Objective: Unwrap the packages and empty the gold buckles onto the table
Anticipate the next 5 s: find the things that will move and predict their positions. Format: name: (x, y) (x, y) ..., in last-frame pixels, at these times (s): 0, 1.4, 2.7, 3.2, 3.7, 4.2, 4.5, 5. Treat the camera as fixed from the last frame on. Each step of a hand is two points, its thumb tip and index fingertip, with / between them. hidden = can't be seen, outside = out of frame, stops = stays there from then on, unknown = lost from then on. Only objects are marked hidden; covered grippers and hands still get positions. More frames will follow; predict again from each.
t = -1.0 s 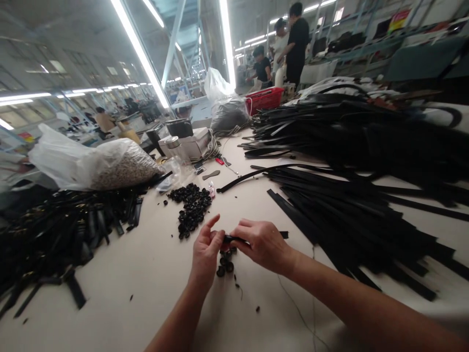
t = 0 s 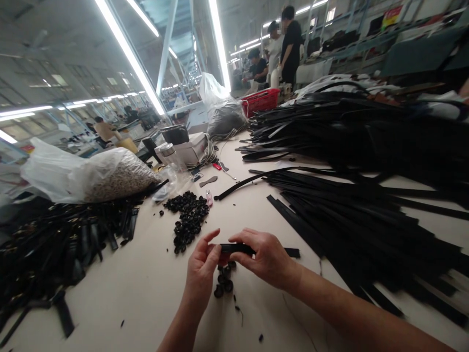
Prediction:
short black strap: (251, 250) (242, 257) (260, 236) (262, 236) (261, 236) (256, 246) (257, 246) (256, 255)
small black loop: hidden hidden hidden (226, 275) (226, 269) (225, 247) (229, 249) (238, 257)
left hand: (219, 244)/(216, 231) (219, 247)/(223, 268) (221, 259)/(213, 264) (224, 282)/(219, 285) (234, 270)/(229, 277) (224, 248)/(220, 241) (227, 250)/(222, 245) (240, 260)/(231, 262)
right hand: (232, 254)/(230, 245) (237, 250)/(249, 266) (242, 238)/(246, 242) (241, 238)/(246, 239) (241, 239)/(243, 240) (236, 246)/(238, 249) (234, 250)/(241, 254) (230, 277)/(226, 248)

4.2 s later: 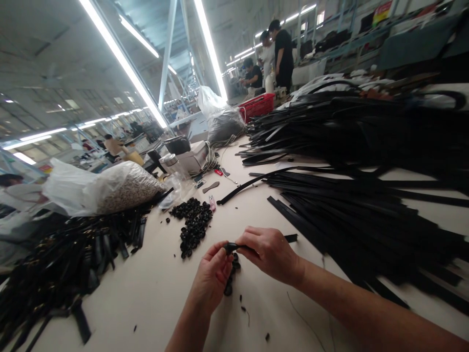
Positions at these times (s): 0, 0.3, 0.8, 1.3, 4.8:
short black strap: (256, 245) (258, 245) (258, 254) (262, 237) hidden
small black loop: (228, 248) (232, 250) (241, 257) hidden hidden
left hand: (226, 249)/(223, 243) (229, 250)/(226, 246) (242, 260)/(234, 263) (221, 254)/(218, 259) unknown
right hand: (238, 246)/(240, 248) (236, 250)/(243, 254) (234, 276)/(229, 249) (247, 239)/(248, 243) outside

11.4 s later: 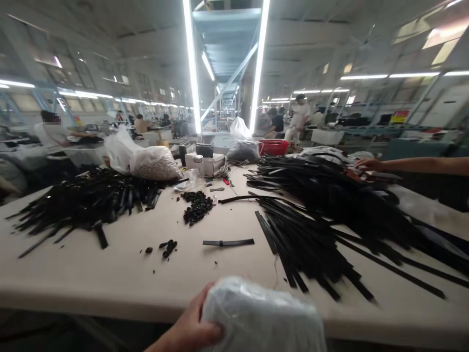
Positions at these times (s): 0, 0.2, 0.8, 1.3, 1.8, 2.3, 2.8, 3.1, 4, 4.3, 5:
clear plastic package of white-wrapped buckles: (262, 318) (233, 285) (213, 291) (214, 294) (221, 255) (222, 250) (223, 242) (216, 246) (211, 252) (210, 249) (214, 251)
left hand: (220, 330)/(231, 283) (197, 298)/(197, 251) (175, 301)/(190, 284) (175, 303)/(184, 280) (194, 260)/(198, 240) (199, 256)/(201, 256) (202, 243)/(202, 246) (191, 231)/(191, 232) (189, 230)/(193, 228) (188, 229)/(190, 228) (208, 258)/(211, 262)

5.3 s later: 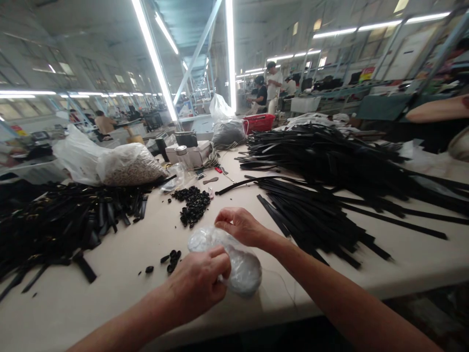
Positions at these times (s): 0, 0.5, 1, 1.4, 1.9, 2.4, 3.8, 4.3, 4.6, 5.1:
clear plastic package of white-wrapped buckles: (230, 261) (229, 260) (222, 256) (222, 255) (224, 257) (221, 258) (219, 259) (219, 261) (220, 260) (223, 266)
left hand: (210, 278)/(222, 280) (213, 260)/(219, 272) (228, 275)/(212, 286) (234, 262)/(221, 281) (227, 274)/(223, 304) (225, 278)/(214, 305) (210, 273)/(202, 297) (209, 275)/(199, 298) (203, 275)/(204, 297) (200, 256)/(200, 275)
right hand: (217, 225)/(216, 227) (230, 273)/(225, 271) (234, 254)/(234, 262) (234, 252)/(235, 263) (235, 240)/(236, 246) (229, 245)/(233, 252) (221, 240)/(229, 248) (209, 245)/(230, 252) (217, 227)/(233, 242) (196, 246)/(217, 250)

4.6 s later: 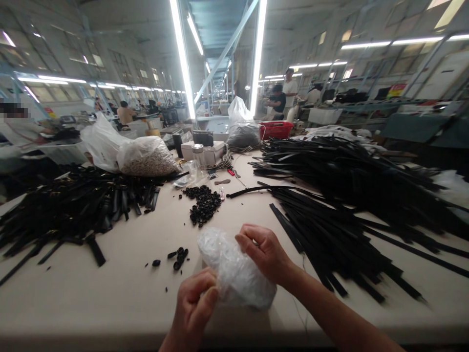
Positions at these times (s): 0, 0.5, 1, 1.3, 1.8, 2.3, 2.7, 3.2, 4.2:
short black strap: hidden hidden hidden hidden hidden (284, 239) (294, 262) (273, 253) (332, 116)
small black loop: hidden hidden hidden hidden hidden (275, 234) (272, 244) (267, 256) (329, 122)
clear plastic package of white-wrapped buckles: (236, 269) (239, 275) (235, 269) (235, 264) (232, 269) (231, 263) (244, 246) (248, 239) (256, 194)
left hand: (218, 282)/(216, 304) (216, 261)/(213, 281) (201, 289)/(206, 314) (190, 281)/(195, 288) (214, 262)/(214, 219) (208, 260)/(215, 230) (226, 238)/(221, 222) (217, 246)/(206, 252) (210, 146)/(205, 156)
right hand: (237, 233)/(251, 251) (213, 250)/(233, 257) (237, 212)/(248, 225) (242, 201)/(248, 218) unknown

